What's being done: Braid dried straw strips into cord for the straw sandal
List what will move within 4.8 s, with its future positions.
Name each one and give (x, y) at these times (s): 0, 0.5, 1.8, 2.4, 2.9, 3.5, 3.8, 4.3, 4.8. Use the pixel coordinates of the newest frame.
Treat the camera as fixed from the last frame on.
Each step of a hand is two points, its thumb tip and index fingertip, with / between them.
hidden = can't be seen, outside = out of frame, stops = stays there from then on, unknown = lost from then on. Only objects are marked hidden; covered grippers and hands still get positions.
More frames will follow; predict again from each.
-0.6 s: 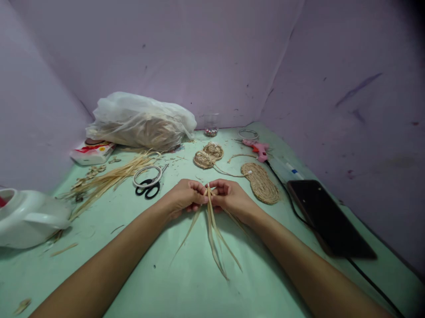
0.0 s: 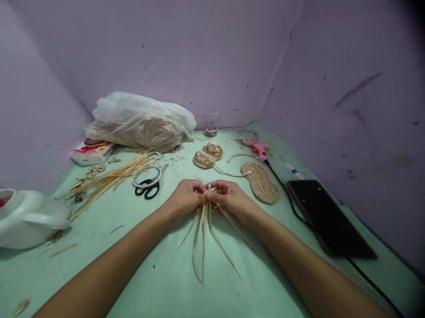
bunch of dried straw strips: (207, 208) (206, 205) (207, 198) (202, 207) (210, 207) stops
left hand: (207, 200)/(208, 197) (206, 201)/(208, 197) (209, 191)/(205, 197) (204, 189)/(199, 195) (207, 189)/(204, 193) stops
right hand: (205, 195)/(206, 189) (205, 199)/(206, 188) (212, 194)/(213, 197) (204, 202)/(204, 206) (216, 186)/(218, 195) (214, 198)/(220, 204) (215, 197)/(218, 202) (211, 196)/(214, 200) (211, 196)/(213, 201)

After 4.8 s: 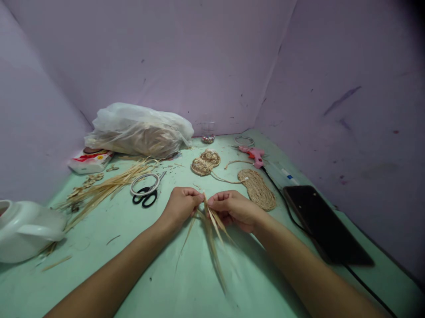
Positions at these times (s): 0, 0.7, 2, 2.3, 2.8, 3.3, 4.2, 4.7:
bunch of dried straw strips: (209, 217) (208, 216) (206, 217) (207, 213) (222, 214) (214, 217) (214, 218) (210, 214)
left hand: (207, 196)/(202, 204) (208, 195)/(206, 202) (211, 203)/(211, 206) (206, 205)/(205, 206) (210, 214)/(214, 216) (207, 198)/(208, 193) (207, 207)/(207, 213) (203, 201)/(205, 208)
right hand: (208, 204)/(209, 209) (212, 201)/(209, 205) (209, 199)/(207, 202) (210, 197)/(208, 196) (212, 194)/(211, 193) (206, 202)/(205, 199) (208, 208)/(205, 193) (207, 204)/(207, 209)

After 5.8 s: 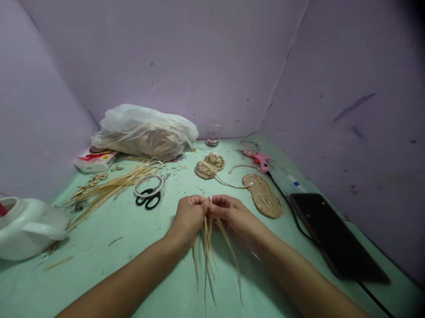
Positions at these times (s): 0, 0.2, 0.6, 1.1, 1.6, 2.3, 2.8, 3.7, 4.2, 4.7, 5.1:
bunch of dried straw strips: (208, 226) (208, 226) (205, 227) (204, 227) (202, 226) (227, 238) (222, 225) (199, 219) (199, 221) (209, 225) (216, 229)
left hand: (212, 204)/(210, 208) (215, 205)/(215, 210) (214, 203)/(211, 213) (214, 203)/(211, 210) (216, 205)/(214, 210) (216, 212)/(219, 219) (214, 204)/(217, 203) (209, 204)/(207, 205) (205, 203)/(205, 201) (210, 211)/(211, 212) (217, 212)/(216, 218)
right hand: (208, 204)/(209, 202) (206, 212)/(207, 210) (211, 208)/(209, 210) (213, 205)/(213, 209) (214, 199)/(217, 203) (214, 197)/(216, 203) (211, 199)/(213, 206) (214, 202)/(214, 208) (212, 216)/(208, 218) (217, 195)/(217, 202) (214, 198)/(223, 211)

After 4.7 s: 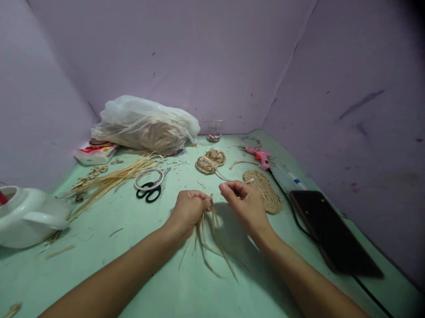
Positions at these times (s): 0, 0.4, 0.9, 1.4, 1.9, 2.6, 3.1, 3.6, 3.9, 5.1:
bunch of dried straw strips: (209, 218) (216, 222) (215, 210) (207, 216) (204, 215) (220, 199) (218, 210) (217, 211) (215, 214) (206, 202)
left hand: (210, 205)/(211, 206) (217, 206)/(216, 212) (216, 198)/(214, 202) (218, 198)/(212, 202) (214, 201)/(211, 201) (213, 213)/(219, 211) (213, 196)/(216, 201) (216, 203)/(208, 208) (214, 208)/(209, 210) (209, 194)/(206, 198)
right hand: (218, 189)/(218, 196) (214, 192)/(223, 205) (219, 187)/(216, 194) (215, 198)/(218, 202) (214, 198)/(220, 202) (217, 193)/(220, 198) (212, 197)/(217, 205) (212, 202)/(214, 206) (211, 204)/(214, 206) (211, 215)/(206, 215)

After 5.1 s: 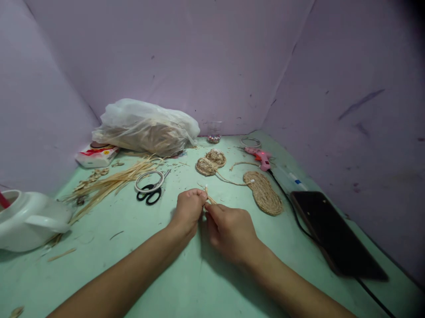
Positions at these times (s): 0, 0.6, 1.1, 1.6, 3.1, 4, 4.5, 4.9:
bunch of dried straw strips: (206, 204) (210, 217) (211, 211) (219, 201) (206, 206) (224, 219) (219, 211) (212, 217)
left hand: (209, 196)/(206, 200) (217, 199)/(213, 210) (214, 200)/(213, 205) (220, 216)/(222, 216) (206, 203)/(209, 201) (222, 210)/(228, 219) (217, 199)/(214, 205) (215, 202)/(213, 209)
right hand: (211, 217)/(206, 217) (214, 203)/(214, 205) (216, 196)/(217, 199) (216, 194)/(219, 197) (212, 214)/(208, 217) (218, 195)/(224, 206) (221, 184)/(216, 199) (214, 199)/(218, 206)

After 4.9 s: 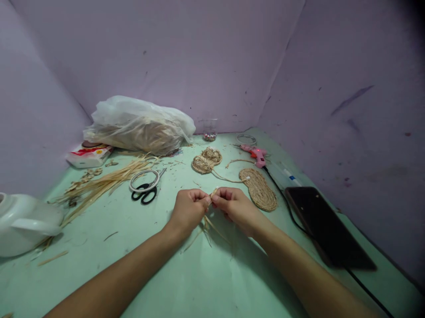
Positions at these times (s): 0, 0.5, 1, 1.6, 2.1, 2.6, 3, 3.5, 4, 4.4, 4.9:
bunch of dried straw strips: (207, 215) (210, 205) (218, 201) (212, 208) (206, 205) (201, 203) (203, 209) (218, 213) (207, 210) (208, 206) (215, 198)
left hand: (211, 200)/(209, 207) (207, 198)/(208, 204) (215, 215)/(217, 215) (208, 204)/(209, 207) (203, 205)/(204, 207) (201, 201)/(202, 198) (204, 206)/(204, 205) (218, 211)/(222, 219) (211, 200)/(208, 203) (211, 200)/(210, 197) (211, 213)/(215, 212)
right hand: (209, 197)/(213, 204) (212, 192)/(214, 198) (212, 193)/(216, 196) (205, 199)/(208, 199) (207, 200)/(207, 202) (208, 213)/(204, 215) (215, 191)/(215, 196) (213, 192)/(219, 203) (207, 198)/(212, 204) (210, 195)/(214, 202) (213, 194)/(215, 198)

